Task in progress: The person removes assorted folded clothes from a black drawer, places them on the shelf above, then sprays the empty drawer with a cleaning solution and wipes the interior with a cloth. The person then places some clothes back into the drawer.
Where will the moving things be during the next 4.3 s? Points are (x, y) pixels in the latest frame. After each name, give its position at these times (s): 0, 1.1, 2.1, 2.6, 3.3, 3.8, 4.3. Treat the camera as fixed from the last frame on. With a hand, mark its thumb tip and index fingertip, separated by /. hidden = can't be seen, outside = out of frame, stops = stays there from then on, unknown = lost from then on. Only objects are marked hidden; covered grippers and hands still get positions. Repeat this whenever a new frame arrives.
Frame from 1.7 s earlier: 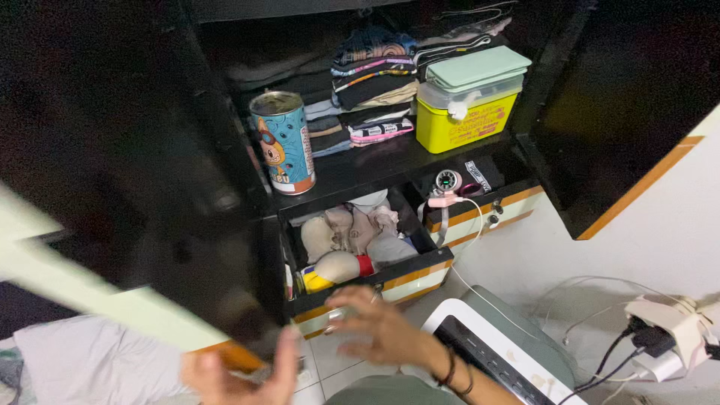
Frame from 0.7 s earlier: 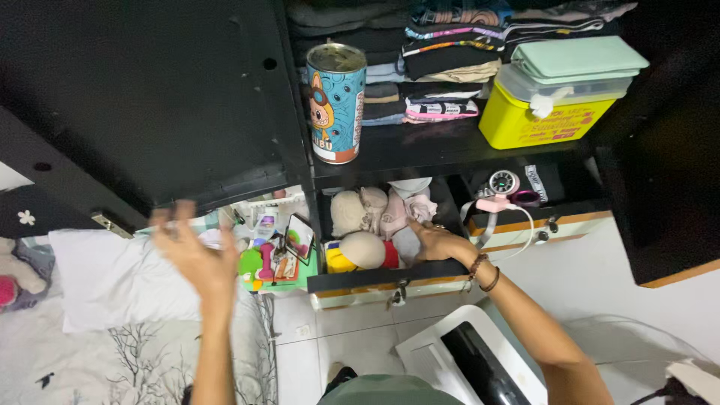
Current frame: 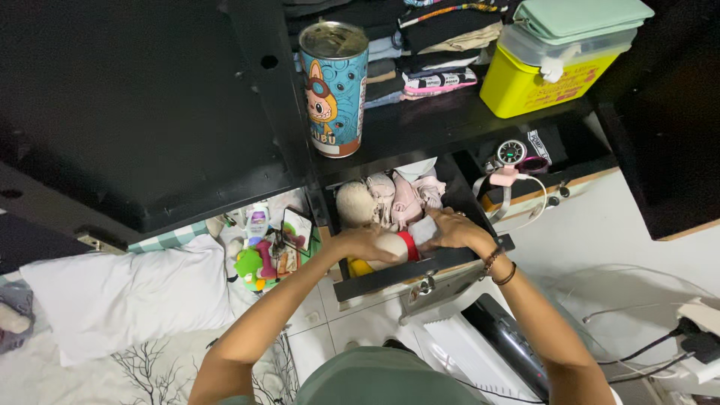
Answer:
bundle of cream bra and yellow Nike socks: (377, 253) (375, 261) (372, 248) (381, 258) (369, 224) (382, 196) (431, 113)
bundle of grey and blue folded underwear: (424, 232) (432, 233) (446, 222) (445, 224) (473, 200) (506, 173) (560, 94)
left hand: (395, 261)/(383, 230) (387, 268)/(371, 242) (378, 249)/(378, 207) (383, 273)/(387, 233) (372, 223)/(364, 171) (366, 183)/(375, 178) (420, 106)/(405, 104)
right hand: (423, 251)/(429, 207) (432, 258)/(424, 223) (440, 241)/(435, 205) (437, 247)/(436, 212) (445, 220)/(451, 193) (482, 189)/(474, 174) (525, 105)/(528, 87)

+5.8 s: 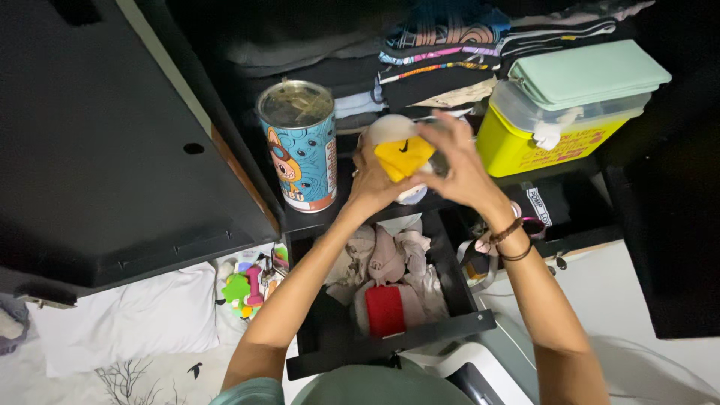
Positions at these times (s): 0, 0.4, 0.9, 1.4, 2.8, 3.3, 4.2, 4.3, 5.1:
bundle of cream bra and yellow Nike socks: (402, 155) (397, 155) (386, 171) stops
beige lace-trimmed bra: (340, 268) (340, 268) (329, 260) (329, 263) (334, 268) (363, 264) (375, 210) (369, 199) (354, 182)
left hand: (419, 183)/(364, 131) (406, 203)/(366, 149) (312, 270)/(316, 244) (296, 272)/(303, 250) (332, 270)/(324, 250) (344, 294)/(347, 278) (357, 200)/(350, 175) (356, 189)/(352, 162) (386, 229)/(364, 188)
right hand: (414, 178)/(421, 129) (399, 202)/(390, 159) (331, 271)/(339, 251) (327, 270)/(341, 251) (346, 282)/(378, 244) (372, 292)/(372, 258) (375, 234)/(380, 218) (370, 216)/(382, 205) (377, 223)/(392, 199)

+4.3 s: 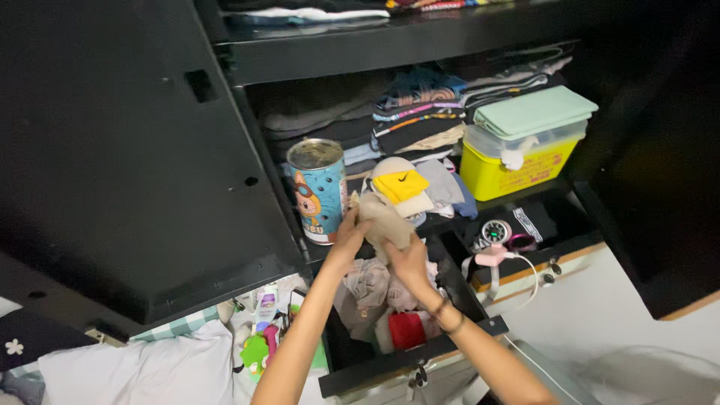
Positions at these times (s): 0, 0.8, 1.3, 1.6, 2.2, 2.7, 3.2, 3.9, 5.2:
beige lace-trimmed bra: (382, 223) (374, 197) (352, 212) stops
pale blush bra: (367, 283) (367, 283) (367, 283) (353, 285) (361, 221) (351, 177) (333, 177) stops
taupe grey seamless bra: (354, 315) (354, 315) (354, 315) (354, 315) (354, 315) (354, 315) (350, 309) (354, 317) (404, 123)
left hand: (370, 221)/(363, 203) (400, 242)/(378, 212) (351, 270)/(351, 264) (335, 286)/(337, 280) (326, 281)/(328, 274) (328, 285)/(327, 276) (327, 283)/(328, 275) (326, 282)/(326, 276) (309, 280)/(316, 278)
right hand: (385, 237)/(393, 229) (391, 244)/(400, 226) (377, 312)/(349, 286) (365, 290)/(349, 285) (391, 241)/(386, 226) (375, 159)/(406, 141) (357, 310)/(364, 300) (350, 315)/(352, 290) (425, 108)/(445, 83)

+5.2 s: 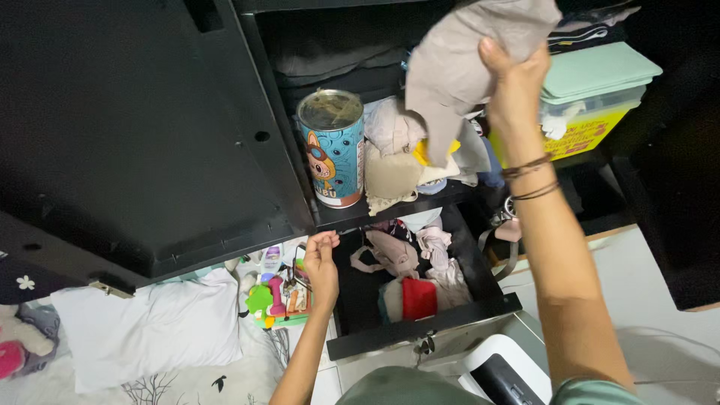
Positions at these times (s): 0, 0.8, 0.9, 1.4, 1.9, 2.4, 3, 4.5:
taupe grey seamless bra: (467, 62) (403, 87) (397, 92) (416, 105) stops
pink padded bra: (391, 252) (391, 252) (391, 252) (391, 252) (376, 245) (375, 188) (317, 88) (317, 96)
left hand: (325, 236)/(332, 234) (333, 238)/(335, 236) (334, 239)/(336, 237) (335, 238)/(336, 235) (337, 235)/(337, 231) (338, 239)/(338, 234) (337, 235)/(338, 231) (369, 158)/(351, 110)
right hand: (485, 43)/(515, 8) (420, 89)/(471, 57) (419, 94)/(445, 55) (388, 127)/(404, 138) (381, 248)/(382, 227) (426, 187)/(421, 144) (353, 91)/(333, 71) (339, 141)/(325, 95)

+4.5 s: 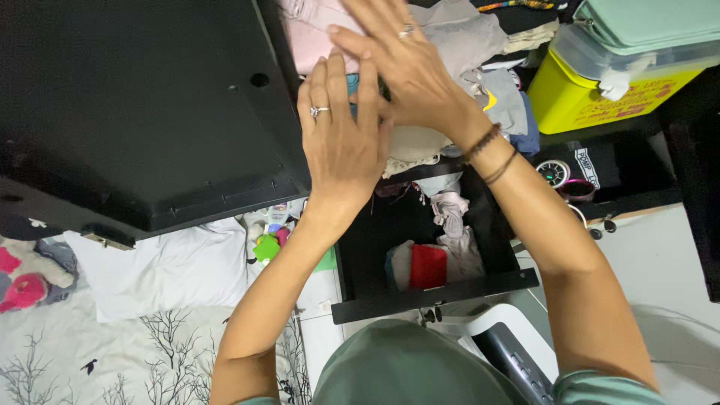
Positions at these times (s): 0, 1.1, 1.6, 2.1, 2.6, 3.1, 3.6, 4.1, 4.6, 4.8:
pink padded bra: (323, 32) (343, 27) stops
bundle of red, grey and teal folded garments: (423, 266) (423, 266) (423, 266) (423, 266) (432, 291) (418, 252) (496, 192) (516, 79) (526, 95) (526, 95)
left hand: (387, 115)/(368, 53) (387, 236)/(380, 228) (399, 320)/(394, 294) (396, 337)/(391, 312) (399, 343)/(390, 318) (402, 341)/(393, 313) (404, 339)/(395, 307) (409, 334)/(396, 306) (408, 338)/(396, 312) (412, 339)/(400, 312)
right hand: (351, 91)/(335, 31) (424, 203)/(431, 163) (434, 280)/(464, 288) (438, 275)/(388, 270) (436, 291)/(395, 276) (428, 258)/(428, 236) (492, 201)/(485, 174) (500, 88)/(543, 85) (439, 259)/(429, 241) (432, 274)/(408, 242)

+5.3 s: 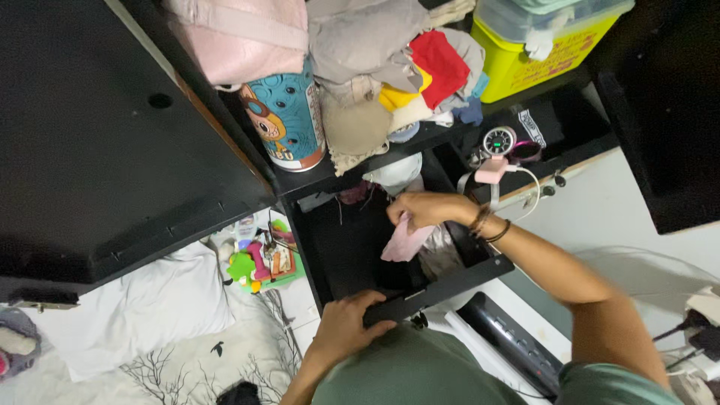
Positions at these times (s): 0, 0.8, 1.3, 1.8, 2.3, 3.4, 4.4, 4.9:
folded pink underwear: (407, 239) (394, 192) outside (477, 80) stops
bunch of white and grey underwear: (440, 254) (436, 249) (447, 251) (442, 221) outside (470, 37) stops
pale lilac bra: (408, 207) (408, 207) (408, 207) (408, 207) (408, 207) (389, 212) (407, 181) outside
left hand: (393, 323)/(380, 299) (404, 281)/(418, 268) (431, 249)/(434, 244) (441, 224)/(432, 196) outside (383, 214)/(373, 198) (398, 195)/(391, 160) outside
right hand: (414, 234)/(402, 223) (399, 195)/(395, 164) (507, 15)/outside (467, 25)/outside (497, 52)/(512, 1) (387, 190)/(397, 165) (470, 183)/(451, 107) (370, 43)/outside

